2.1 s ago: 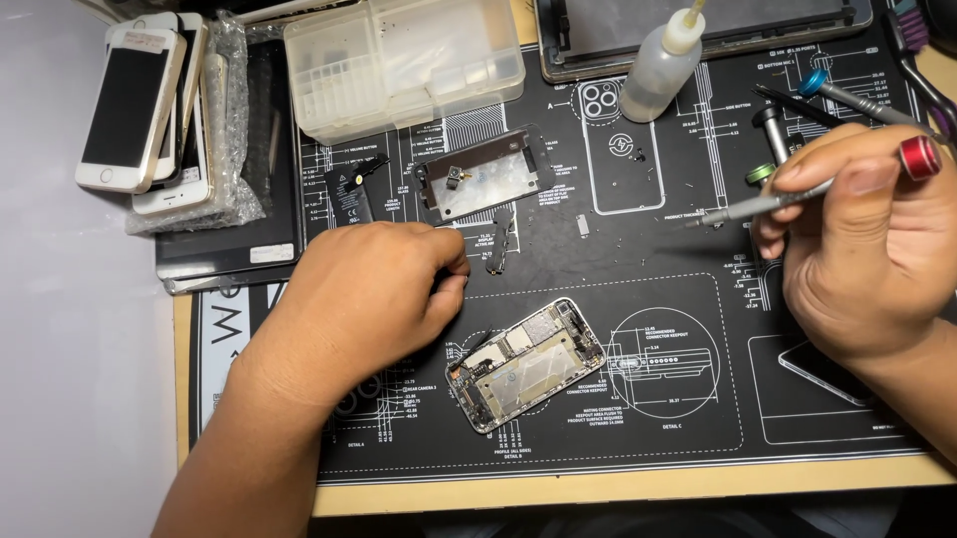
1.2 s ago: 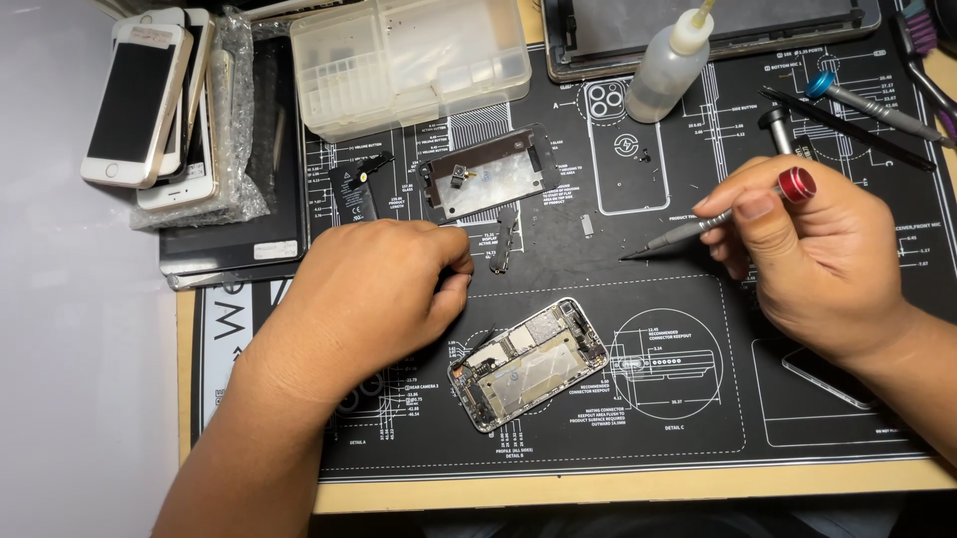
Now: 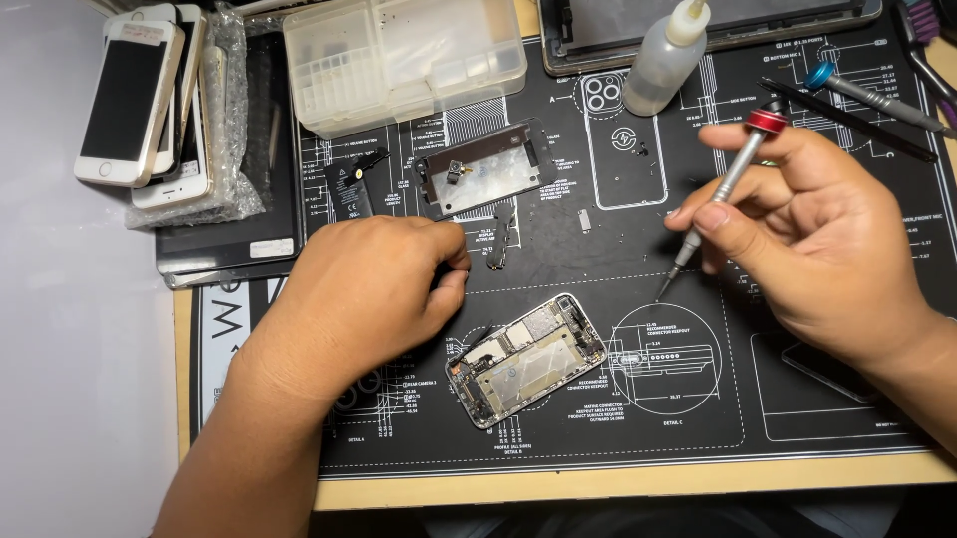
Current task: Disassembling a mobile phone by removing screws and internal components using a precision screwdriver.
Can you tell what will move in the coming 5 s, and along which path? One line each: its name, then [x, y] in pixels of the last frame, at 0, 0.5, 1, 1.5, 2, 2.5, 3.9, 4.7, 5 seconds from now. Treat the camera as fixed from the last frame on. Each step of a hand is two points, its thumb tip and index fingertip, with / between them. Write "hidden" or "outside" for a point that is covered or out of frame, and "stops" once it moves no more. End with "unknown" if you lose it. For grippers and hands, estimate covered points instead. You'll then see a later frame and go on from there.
silver precision screwdriver with red cap: [718, 199] [695, 215] [693, 213] [700, 211] [697, 210] [696, 208] [691, 201] [700, 195] [705, 195]
right hand: [707, 215]/[706, 149] [680, 235]/[717, 122] [693, 225]/[710, 123] [690, 229]/[731, 109] [675, 226]/[717, 121] [676, 221]/[719, 117] [687, 217]/[716, 112] [704, 200]/[731, 102] [707, 202]/[741, 100]

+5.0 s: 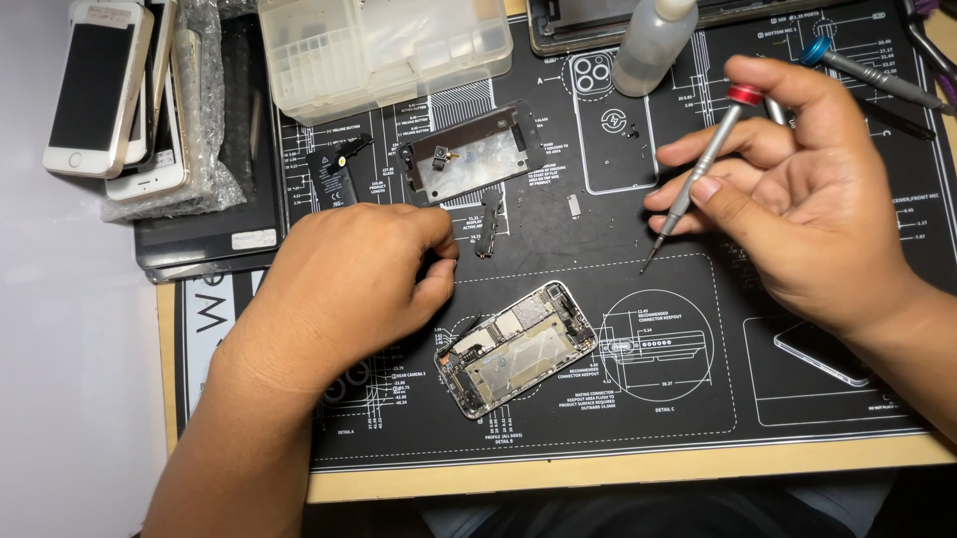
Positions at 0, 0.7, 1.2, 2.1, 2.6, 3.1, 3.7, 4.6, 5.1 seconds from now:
silver precision screwdriver with red cap: [697, 176] [706, 185] [703, 212] [701, 284] [732, 249] [797, 247] [845, 261] [898, 217] [877, 159]
left hand: [437, 263]/[418, 276] [435, 264]/[419, 273] [437, 262]/[423, 272] [435, 264]/[422, 273] [436, 264]/[423, 273] [322, 154]/[324, 149] [319, 159]/[300, 150] [335, 165]/[313, 178] [331, 165]/[309, 160]
right hand: [698, 184]/[733, 76] [686, 207]/[725, 113] [667, 232]/[679, 190] [644, 273]/[623, 246] [667, 249]/[633, 225] [709, 245]/[695, 236] [823, 250]/[736, 246] outside/[930, 213] [832, 131]/[876, 102]

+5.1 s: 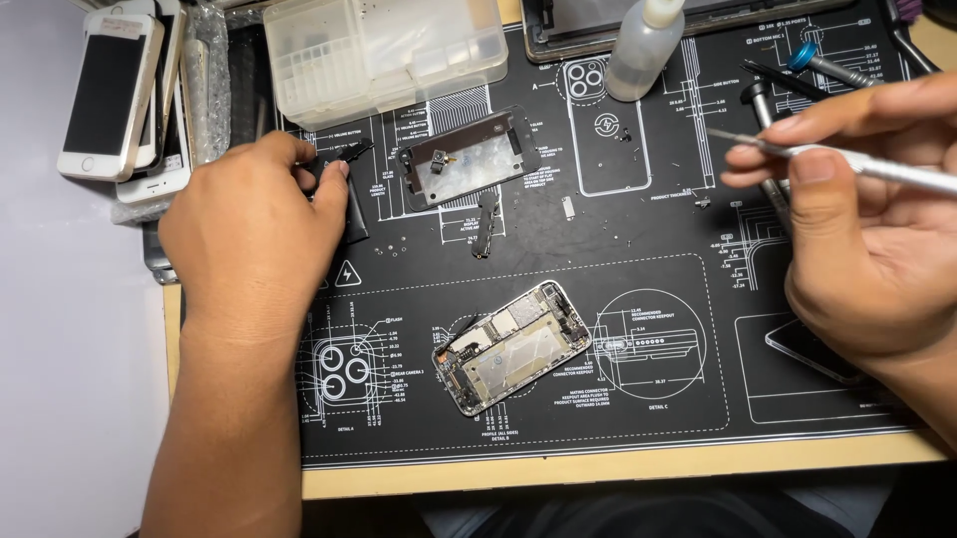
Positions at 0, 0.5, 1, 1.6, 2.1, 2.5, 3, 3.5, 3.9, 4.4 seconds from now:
silver precision screwdriver with red cap: [855, 161] [802, 149] [674, 217] [629, 238] [606, 241] [619, 230] [658, 224] [668, 221] [643, 240] [651, 254]
left hand: [333, 169]/[312, 164] [334, 163]/[308, 158] [337, 165]/[306, 158] [345, 166]/[313, 160] [347, 167]/[317, 161] [334, 172]/[316, 162] [318, 175]/[313, 180] [332, 177]/[331, 190] [355, 186]/[353, 186] [419, 228]/[413, 224]
right hand: [812, 134]/[853, 107] [735, 164]/[735, 179] [661, 242]/[727, 149] [625, 270]/[627, 244] [614, 265]/[605, 242] [625, 250]/[616, 222] [656, 229]/[663, 211] [667, 226]/[667, 206] [643, 265]/[647, 242] [649, 270]/[656, 242]

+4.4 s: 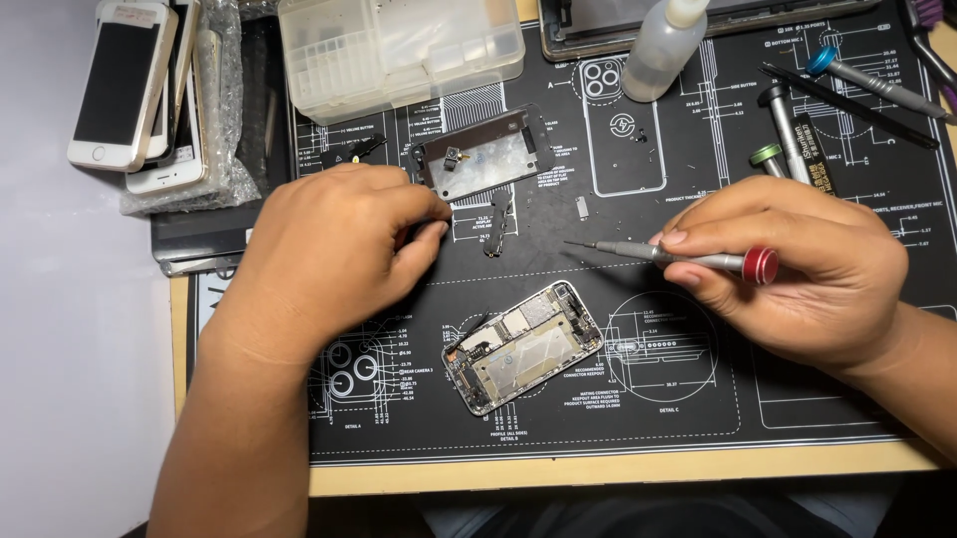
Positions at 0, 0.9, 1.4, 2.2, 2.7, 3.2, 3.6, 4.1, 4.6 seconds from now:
silver precision screwdriver with red cap: [670, 256] [705, 237] [806, 159] [758, 200] [646, 253] [632, 251] [638, 251] [731, 170] [695, 197]
left hand: [432, 226]/[426, 221] [454, 214]/[439, 215] [537, 251]/[506, 241] [531, 265]/[555, 252] [526, 257]/[529, 242] [492, 221]/[494, 217] [498, 224]/[498, 219] [496, 222]/[496, 223] [509, 233]/[507, 225]
right hand: [667, 272]/[675, 243] [701, 252]/[707, 230] [782, 152]/[828, 103] [735, 208]/[781, 162] [643, 277]/[650, 249] [640, 267]/[633, 241] [647, 264]/[639, 245] [729, 157]/[747, 105] [685, 187]/[725, 103]

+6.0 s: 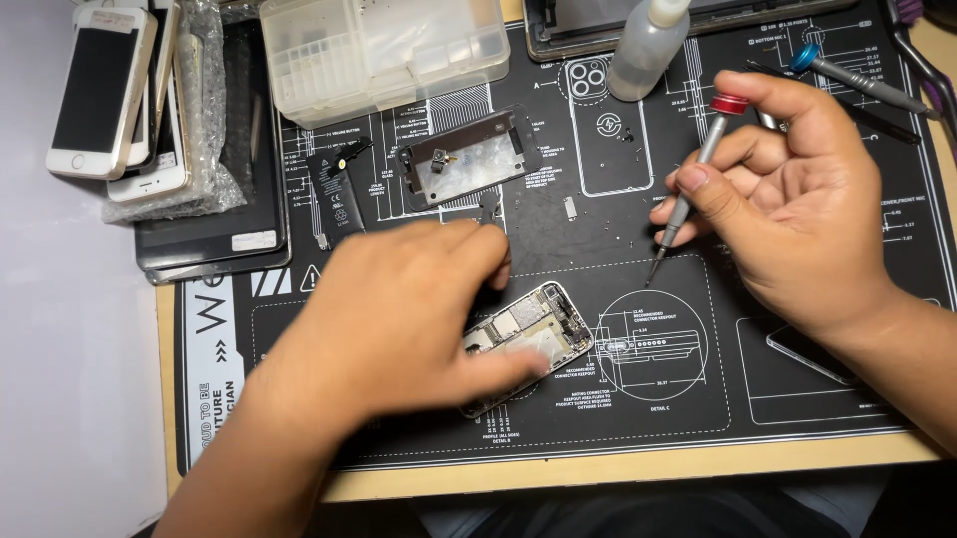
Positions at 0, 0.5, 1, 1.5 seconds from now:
silver precision screwdriver with red cap: [691, 187] [699, 189] [722, 235] [678, 332]
opened phone chassis: [514, 348] [514, 348] [527, 341] [548, 340]
left hand: [548, 362]/[483, 290] [495, 408]/[467, 328] [498, 378]/[557, 239] [559, 370]/[603, 250]
right hand: [688, 173]/[724, 88] [696, 179]/[747, 88] [705, 248]/[780, 148] [660, 354]/[723, 298]

